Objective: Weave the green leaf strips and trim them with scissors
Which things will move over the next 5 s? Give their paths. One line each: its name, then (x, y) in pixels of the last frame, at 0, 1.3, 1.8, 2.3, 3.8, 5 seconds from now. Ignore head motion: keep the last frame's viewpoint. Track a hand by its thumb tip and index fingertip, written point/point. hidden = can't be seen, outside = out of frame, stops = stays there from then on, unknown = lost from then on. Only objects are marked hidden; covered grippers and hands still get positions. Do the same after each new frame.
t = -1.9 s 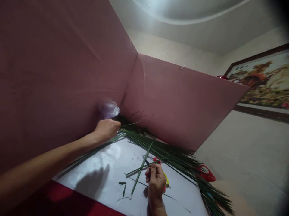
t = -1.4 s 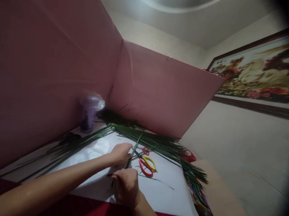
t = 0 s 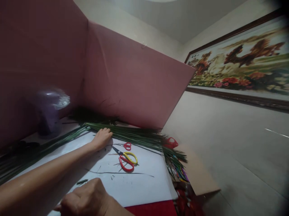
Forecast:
bundle of long green palm leaves: (124, 133) (121, 130) (125, 150) (118, 152) (116, 154) (114, 154)
long tapered green leaf strip: hidden hidden hidden (130, 132) (122, 132) (119, 130)
left hand: (109, 136)/(111, 138) (116, 129)/(117, 131) (113, 159)/(115, 161) (106, 154)/(106, 155) (106, 154)/(105, 153) (107, 152)/(104, 157)
right hand: (53, 213)/(69, 209) (68, 189)/(78, 191) (115, 151)/(112, 152) (109, 156)/(112, 152) (108, 156)/(111, 150) (109, 154)/(111, 154)

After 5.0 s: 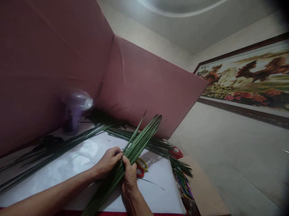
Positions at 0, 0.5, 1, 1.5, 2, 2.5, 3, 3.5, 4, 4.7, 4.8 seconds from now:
bundle of long green palm leaves: (130, 156) (130, 157) (130, 157) (132, 156) (136, 156) (133, 156) (135, 156) (139, 156) (144, 155) (162, 155) (162, 155)
long tapered green leaf strip: (135, 134) (135, 134) (136, 134) (135, 134) (139, 139) (137, 132) (126, 129) (140, 140) (136, 138) (133, 133) (133, 132)
left hand: (123, 153)/(120, 158) (125, 153)/(121, 158) (126, 153)/(122, 158) (125, 152)/(122, 158) (128, 158)/(125, 160) (127, 152)/(124, 155) (124, 149)/(122, 155) (127, 159)/(125, 163) (125, 158)/(125, 159) (123, 151)/(120, 158) (124, 151)/(121, 158)
right hand: (125, 156)/(125, 156) (127, 156)/(127, 155) (125, 156)/(127, 155) (127, 156)/(127, 155) (132, 155)/(133, 154) (127, 156)/(129, 153) (128, 156)/(129, 156) (134, 154)/(134, 154) (137, 154)/(136, 154) (145, 153)/(144, 152) (146, 153)/(144, 152)

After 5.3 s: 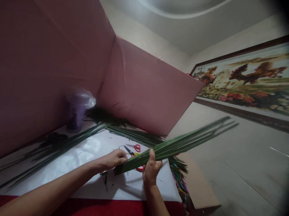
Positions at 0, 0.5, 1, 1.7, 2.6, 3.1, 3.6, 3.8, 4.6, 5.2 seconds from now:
large scissors with red and yellow handles: (136, 158) (136, 158) (136, 158) (136, 158) (134, 160) (146, 166) (172, 175) (156, 161) (135, 141) (216, 111)
bundle of long green palm leaves: (169, 148) (202, 178) (150, 139) (138, 136) stops
long tapered green leaf strip: (137, 126) (139, 122) (167, 117) (150, 145) (147, 177) (133, 172) (121, 174) (121, 173) (121, 178) (154, 108)
left hand: (130, 161)/(125, 164) (125, 140)/(122, 146) (125, 147)/(126, 151) (130, 152)/(130, 151) (119, 139)/(119, 140) (114, 136)/(115, 134) (122, 141)/(123, 140) (125, 145)/(125, 148) (127, 147)/(128, 150) (120, 140)/(122, 144)
right hand: (152, 148)/(151, 148) (175, 166)/(175, 165) (142, 132)/(140, 134) (139, 146)/(138, 147) (138, 159)/(137, 159) (149, 171)/(147, 163) (170, 181)/(162, 163) (152, 165)/(148, 156) (127, 141)/(131, 135) (217, 106)/(224, 104)

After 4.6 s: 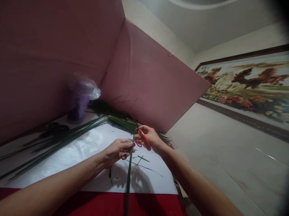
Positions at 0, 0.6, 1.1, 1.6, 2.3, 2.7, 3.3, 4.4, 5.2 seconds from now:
large scissors with red and yellow handles: (143, 137) (230, 113) (146, 161) (139, 176) (132, 179) (132, 178) (132, 178) (132, 176) (139, 171)
long tapered green leaf strip: (129, 174) (161, 105) (125, 120) (120, 103) (120, 112) (120, 112) (120, 110) stops
left hand: (134, 143)/(135, 147) (125, 136)/(127, 139) (137, 147)/(138, 146) (133, 139)/(131, 144) stops
right hand: (135, 137)/(137, 131) (230, 109)/(240, 108) (146, 150)/(149, 151) (132, 169)/(135, 165) (134, 168)/(126, 171) (134, 167)/(127, 170) (132, 165)/(126, 170) (134, 165)/(126, 169) (132, 162)/(135, 166)

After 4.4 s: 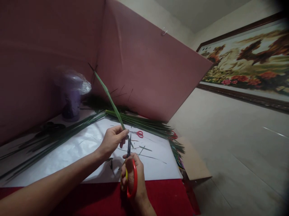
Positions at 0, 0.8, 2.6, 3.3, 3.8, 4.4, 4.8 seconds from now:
large scissors with red and yellow handles: (130, 166) (138, 160) (132, 146) (132, 146) (131, 143) (124, 151) (125, 153)
long tapered green leaf strip: (111, 100) (111, 99) (142, 126) (142, 129) (140, 122) (143, 124) (141, 126)
left hand: (130, 130)/(126, 137) (129, 130)/(126, 136) (135, 142)/(131, 147) (134, 142)/(132, 147) (127, 134)/(125, 135) (128, 135)/(127, 137) (128, 135)/(126, 137)
right hand: (131, 155)/(124, 160) (130, 152)/(134, 156) (136, 137)/(136, 140) (135, 139)/(136, 140) (137, 144)/(135, 141) (129, 146)/(127, 144) (138, 144)/(136, 146)

